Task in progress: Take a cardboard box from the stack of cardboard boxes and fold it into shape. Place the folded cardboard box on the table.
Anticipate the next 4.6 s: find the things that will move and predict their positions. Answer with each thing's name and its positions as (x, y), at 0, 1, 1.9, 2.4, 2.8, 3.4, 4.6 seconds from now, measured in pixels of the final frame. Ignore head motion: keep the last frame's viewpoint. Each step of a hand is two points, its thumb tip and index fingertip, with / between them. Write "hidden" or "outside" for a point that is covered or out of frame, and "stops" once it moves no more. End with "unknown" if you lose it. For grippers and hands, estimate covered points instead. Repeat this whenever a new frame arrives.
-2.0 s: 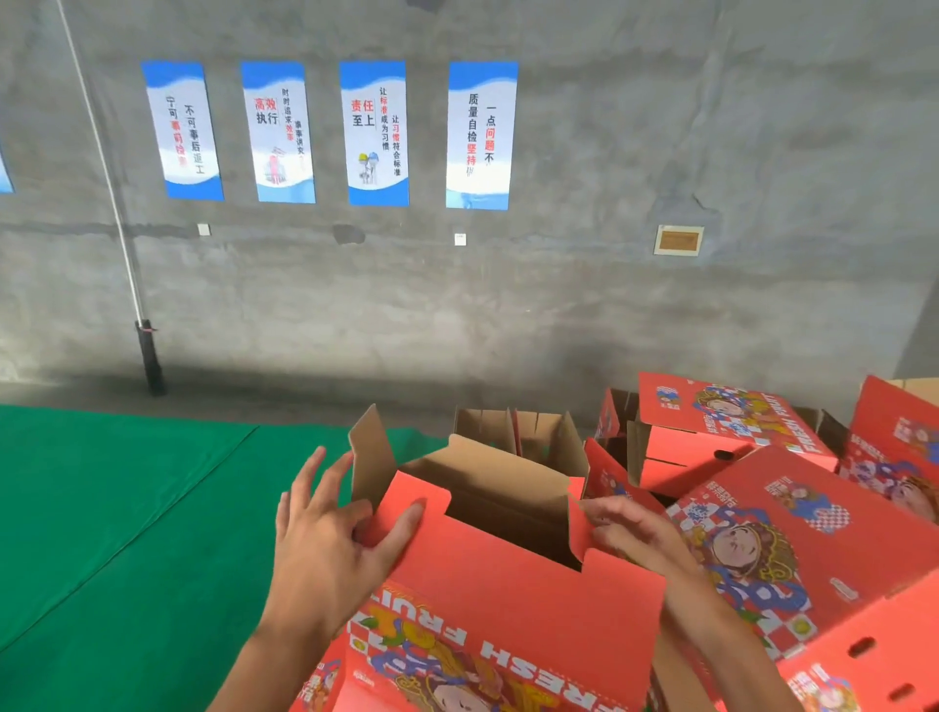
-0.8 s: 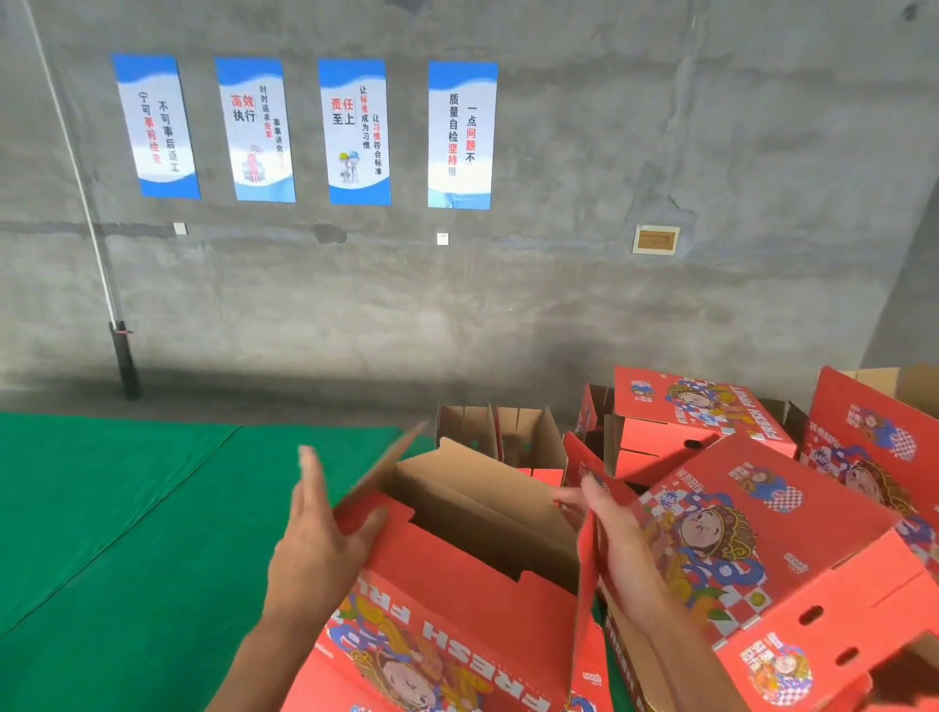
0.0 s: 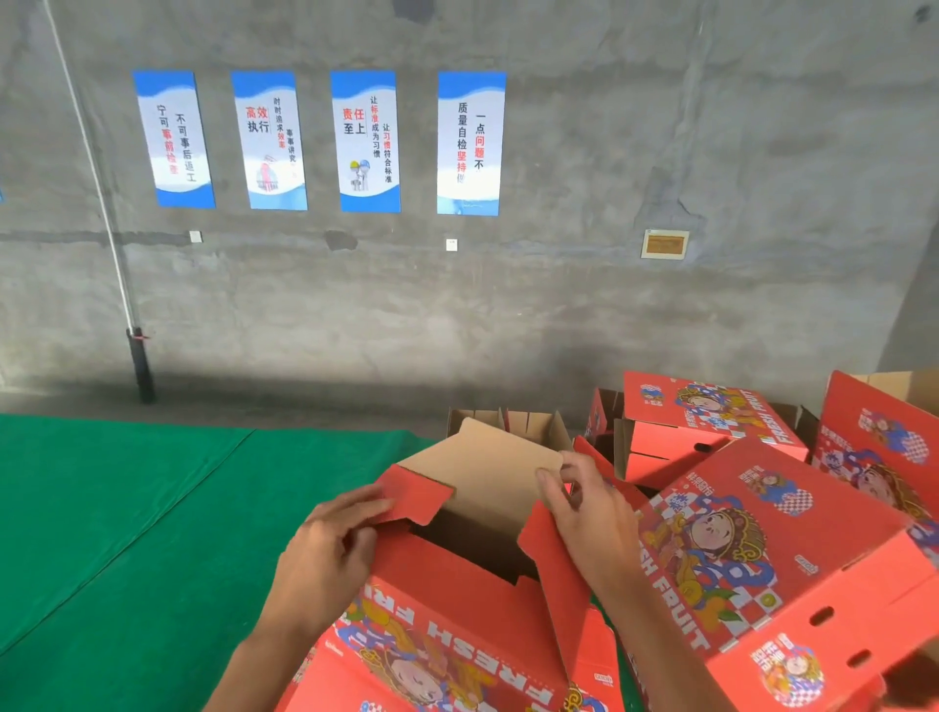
red fruit cardboard box: (462, 599) (445, 599) (390, 584) (378, 533) (437, 395) (554, 373) (574, 398)
left hand: (367, 531)/(397, 505) (444, 530)/(372, 468) (315, 473)/(272, 500) (263, 441)/(242, 479) (349, 405)/(395, 431) (514, 365)/(554, 381) (406, 662)/(410, 668)
right hand: (543, 475)/(552, 462) (482, 566)/(500, 522) (496, 585)/(495, 628) (465, 558)/(468, 532) (478, 458)/(468, 427) (552, 414)/(540, 390) outside/(569, 680)

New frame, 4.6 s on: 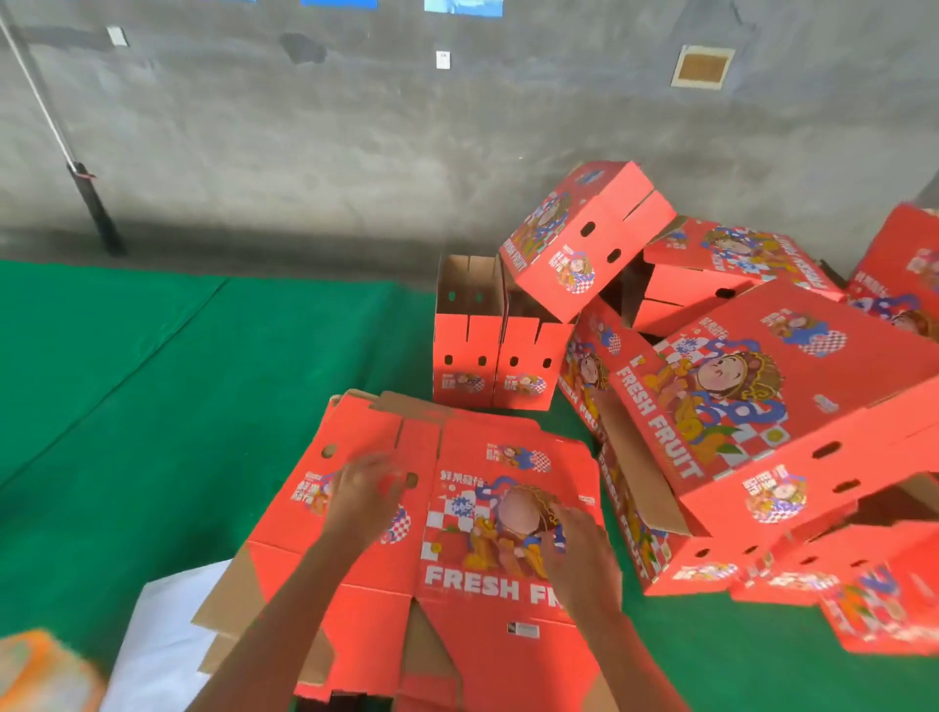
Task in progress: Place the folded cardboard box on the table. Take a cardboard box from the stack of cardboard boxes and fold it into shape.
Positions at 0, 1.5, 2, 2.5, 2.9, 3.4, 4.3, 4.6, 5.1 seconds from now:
red fruit cardboard box: (440, 551) hidden hidden hidden (480, 418) (480, 415) (468, 459) (477, 459) (397, 442)

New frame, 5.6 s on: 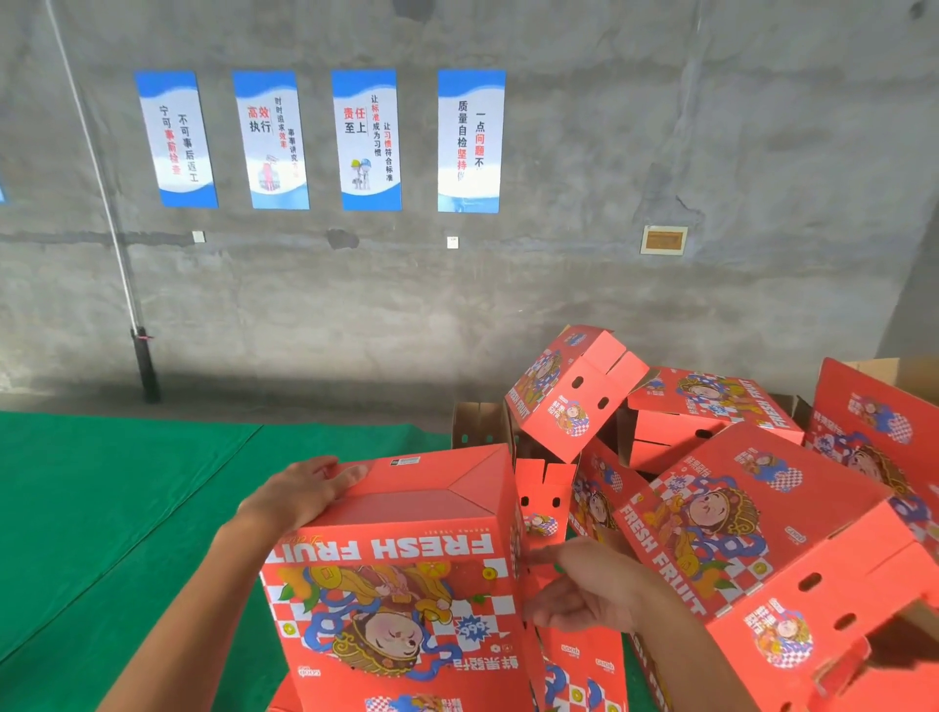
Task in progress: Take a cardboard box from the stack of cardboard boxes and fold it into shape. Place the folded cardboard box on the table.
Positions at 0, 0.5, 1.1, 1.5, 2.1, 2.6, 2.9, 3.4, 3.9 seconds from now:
red fruit cardboard box: (403, 580) (451, 474) (709, 334) (794, 329) (781, 340) stops
red fruit cardboard box: hidden (459, 612) (459, 612) (459, 612) (459, 612) (459, 612) (459, 612) (459, 612) outside
left hand: (367, 462)/(338, 459) (338, 399)/(343, 415) (653, 345)/(677, 356) (808, 312)/(768, 299) (798, 328)/(756, 317) (741, 337)/(709, 315) (628, 424)/(618, 394) (458, 641)/(442, 586) (421, 654)/(361, 635)
right hand: (524, 560)/(532, 566) (554, 493)/(529, 445) (753, 402)/(706, 354) (820, 388)/(786, 349) (780, 383)/(776, 342) (755, 362)/(755, 323) (658, 452)/(656, 414) (554, 702)/(552, 653) (593, 696)/(578, 685)

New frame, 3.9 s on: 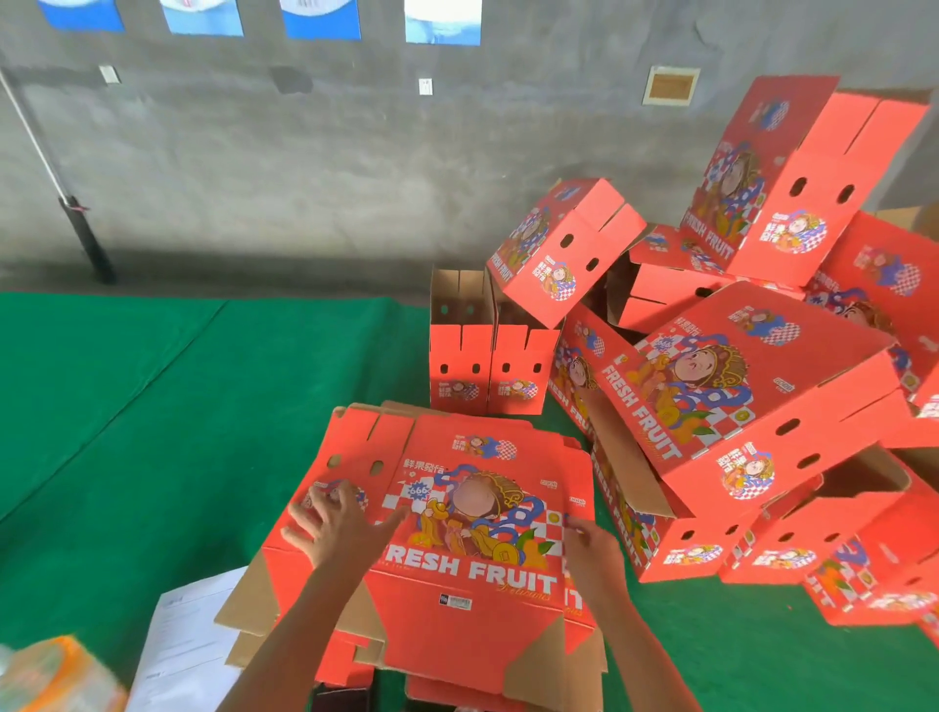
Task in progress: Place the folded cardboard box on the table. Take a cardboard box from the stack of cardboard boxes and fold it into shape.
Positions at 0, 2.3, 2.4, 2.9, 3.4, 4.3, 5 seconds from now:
red fruit cardboard box: (425, 551) (480, 421) (483, 424) (473, 418) (471, 431) (442, 420) (409, 413)
left hand: (406, 501)/(347, 488) (398, 328)/(366, 358) (405, 340)/(364, 301) (398, 363)/(436, 345) (408, 340)/(448, 285) (415, 310)/(373, 294) (366, 301)/(331, 296)
right hand: (566, 528)/(552, 520) (606, 352)/(576, 357) (619, 343)/(581, 343) (548, 376)/(554, 329) (530, 374)/(528, 334) (558, 361)/(536, 416) (532, 410)/(516, 416)

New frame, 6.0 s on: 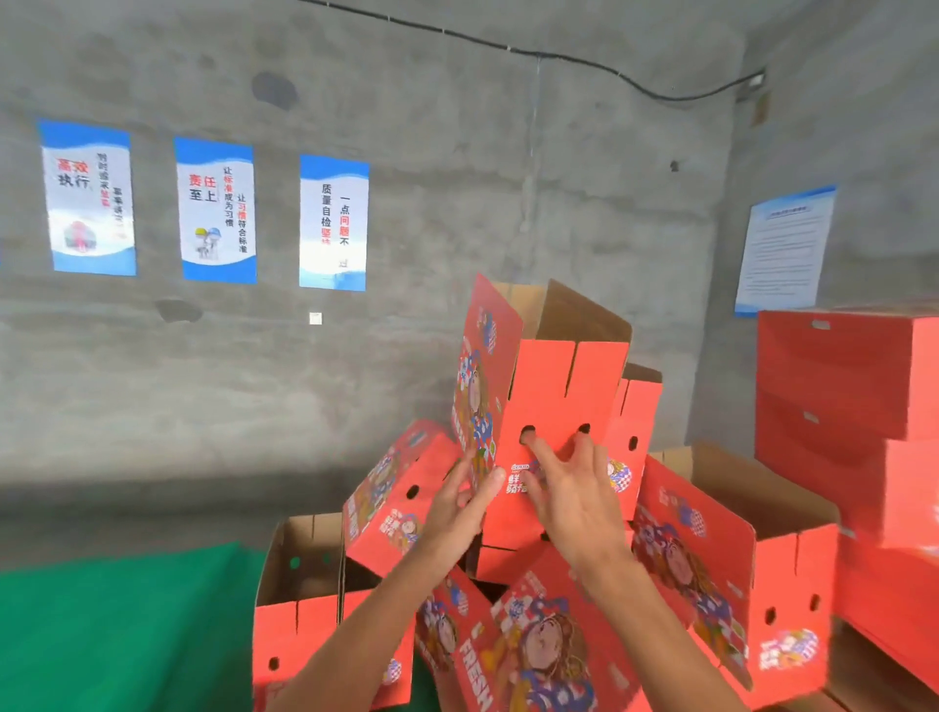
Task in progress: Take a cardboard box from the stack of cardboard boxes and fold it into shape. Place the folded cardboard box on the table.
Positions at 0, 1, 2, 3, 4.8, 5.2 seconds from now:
red fruit cardboard box: (540, 411) (540, 436) stops
left hand: (505, 470)/(488, 442) (493, 489)/(499, 476) outside outside outside outside/(94, 642)
right hand: (529, 471)/(526, 431) (511, 507)/(498, 470) outside outside unknown

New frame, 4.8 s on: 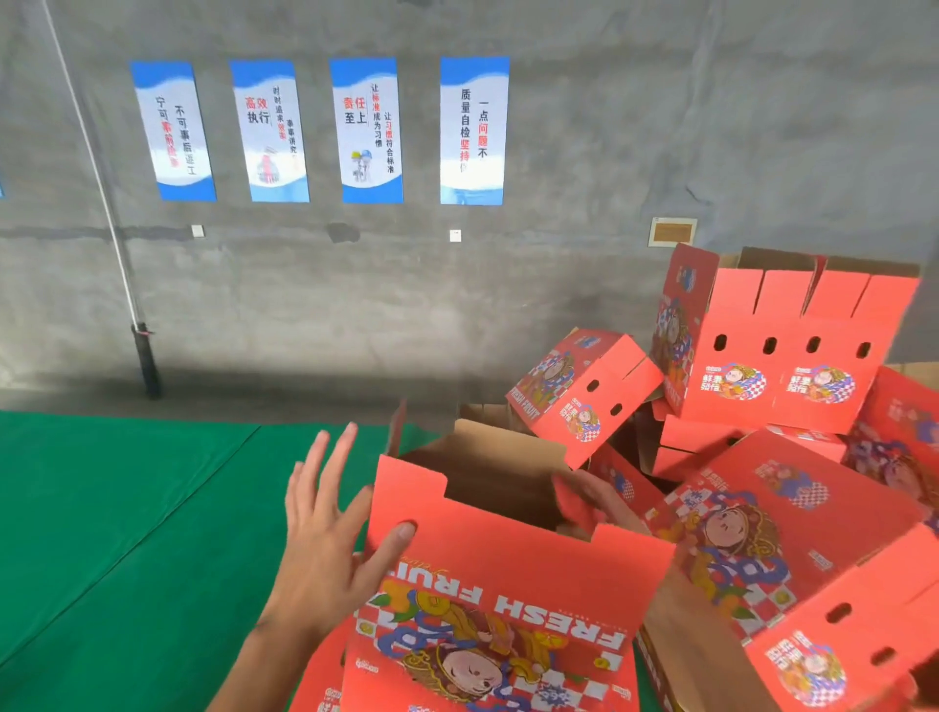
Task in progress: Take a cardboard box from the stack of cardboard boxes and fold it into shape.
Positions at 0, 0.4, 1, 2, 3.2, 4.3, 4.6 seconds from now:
red fruit cardboard box: (499, 580) (492, 572) (493, 576) (458, 584) (466, 384) (490, 375) (490, 377)
left hand: (408, 521)/(391, 519) (416, 503)/(395, 449) (444, 503)/(438, 457) (412, 460)/(372, 458) (371, 362)/(378, 367) (452, 382)/(475, 389) (450, 395)/(454, 386)

